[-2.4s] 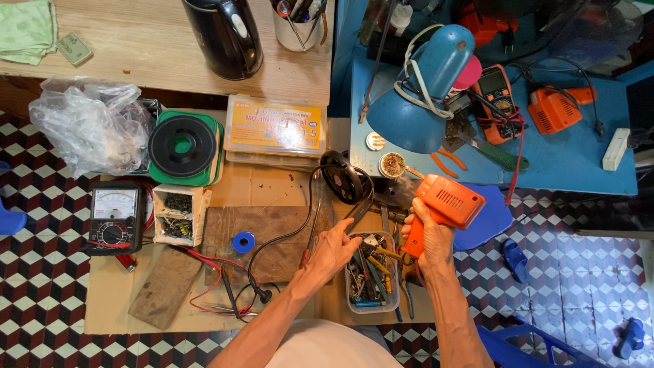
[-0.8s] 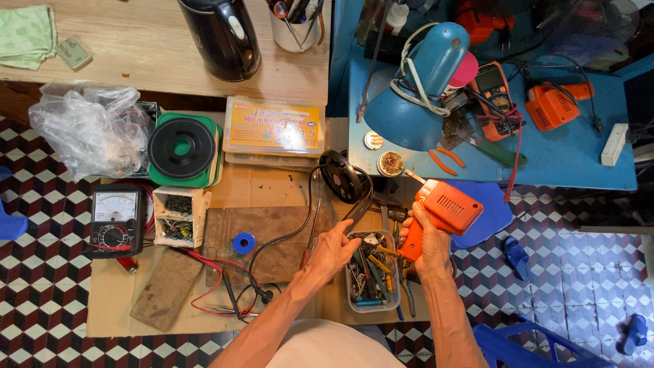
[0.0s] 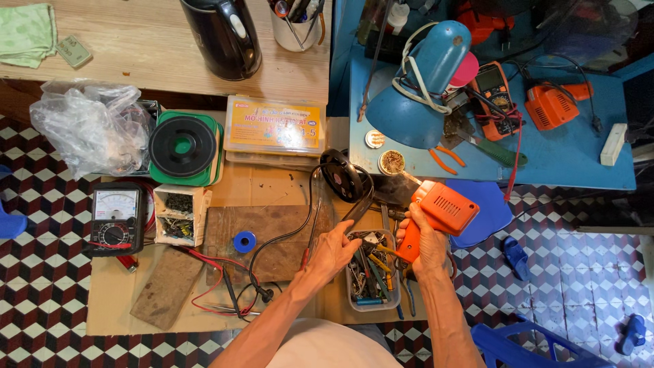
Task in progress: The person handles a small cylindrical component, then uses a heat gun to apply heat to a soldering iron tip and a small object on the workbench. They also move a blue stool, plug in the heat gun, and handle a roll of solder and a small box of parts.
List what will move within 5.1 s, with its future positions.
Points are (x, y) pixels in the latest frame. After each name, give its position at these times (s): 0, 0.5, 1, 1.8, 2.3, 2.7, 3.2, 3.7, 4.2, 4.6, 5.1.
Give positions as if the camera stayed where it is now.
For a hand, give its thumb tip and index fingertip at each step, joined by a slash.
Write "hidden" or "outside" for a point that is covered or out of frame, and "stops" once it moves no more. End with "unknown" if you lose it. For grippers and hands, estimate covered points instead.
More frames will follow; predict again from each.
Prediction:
orange soldering gun: (443, 210) (448, 211) (446, 207) (442, 207) (448, 206) (449, 204) (444, 203) (442, 204) (444, 198) stops
right hand: (412, 207)/(410, 211) (419, 208)/(419, 209) (418, 205)/(414, 211) (413, 204)/(410, 209) (417, 203)/(419, 202) (418, 200)/(415, 206) (411, 200)/(410, 205) (412, 202)/(410, 205) (414, 195)/(411, 200) stops

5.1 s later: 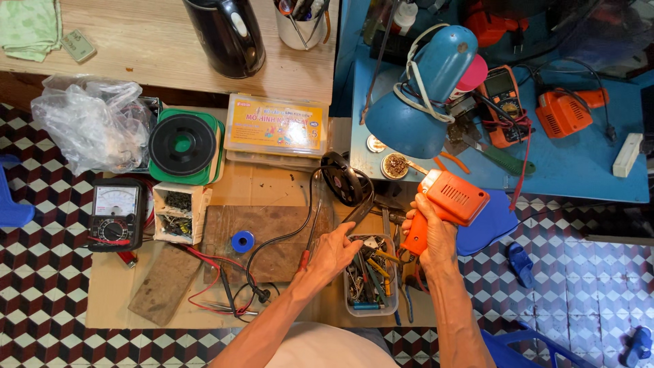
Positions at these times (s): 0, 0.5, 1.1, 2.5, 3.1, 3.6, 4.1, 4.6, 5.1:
orange soldering gun: (451, 199) (448, 200) (448, 201) (447, 201) (445, 201) (444, 203) (445, 202) (447, 210) (449, 214)
right hand: (418, 198)/(415, 202) (414, 199)/(415, 199) (414, 200)/(414, 203) (418, 197)/(414, 203) (416, 198)/(412, 204) (417, 201)/(413, 207) (418, 198)/(414, 204) (421, 208)/(415, 210) (444, 209)/(432, 214)

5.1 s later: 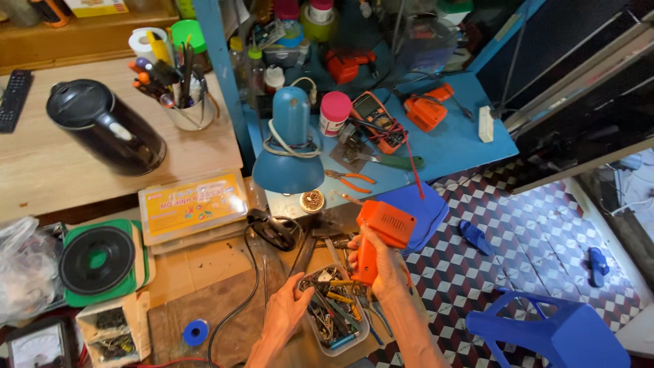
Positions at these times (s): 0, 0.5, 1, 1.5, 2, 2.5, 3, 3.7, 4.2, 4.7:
orange soldering gun: (384, 226) (459, 169) (455, 152) (453, 157) (458, 158) stops
right hand: (367, 228)/(362, 236) (452, 161)/(447, 170) (446, 141)/(454, 132) (330, 227)/(330, 217) (269, 277)/(269, 263) (258, 294)/(250, 269) (297, 259)/(297, 253) (345, 229)/(345, 219) (362, 192)/(356, 200) (330, 123)/(342, 82)

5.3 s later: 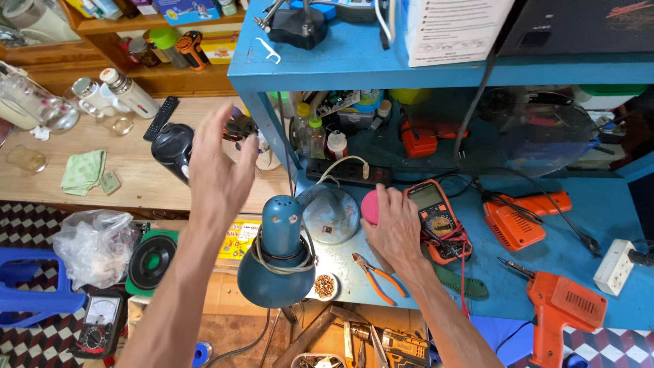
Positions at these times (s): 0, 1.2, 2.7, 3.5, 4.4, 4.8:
small white plastic bottle: (337, 144) (380, 140) (391, 140) (391, 140) (391, 140) hidden
clear bottle with green cap: (316, 138) (316, 138) (345, 135) (345, 134) hidden hidden
left hand: (253, 141)/(229, 105) (273, 137)/(237, 54) (273, 140)/(227, 60) (278, 138)/(249, 79) outside outside
right hand: (363, 221)/(381, 183) (375, 145)/(378, 136) (345, 147)/(357, 130) (441, 212)/(441, 210) outside outside

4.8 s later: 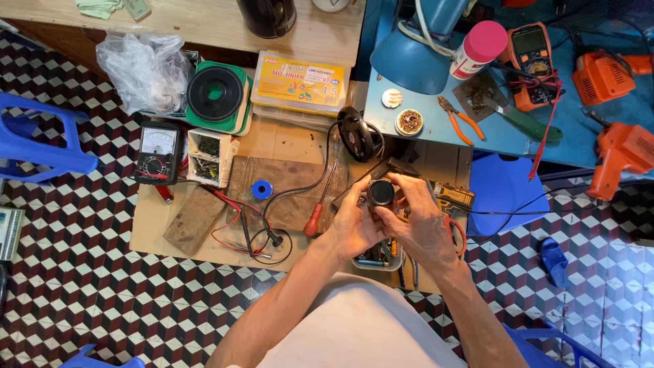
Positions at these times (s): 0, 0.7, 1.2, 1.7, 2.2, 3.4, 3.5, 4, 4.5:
small black cylindrical container: (381, 192) (371, 197) (383, 184) (391, 191) (401, 188) (388, 185) stops
left hand: (364, 178)/(393, 198) (367, 173)/(375, 203) (365, 173)/(379, 168) (383, 165)/(393, 190) (380, 175)/(391, 182) (367, 171)/(390, 173) stops
right hand: (380, 211)/(392, 177) (371, 212)/(369, 178) (366, 192)/(391, 178) (382, 204)/(399, 176) (382, 185)/(415, 183) (368, 192)/(396, 176) (368, 193)/(395, 175) (371, 194)/(391, 173) (373, 190)/(391, 171)

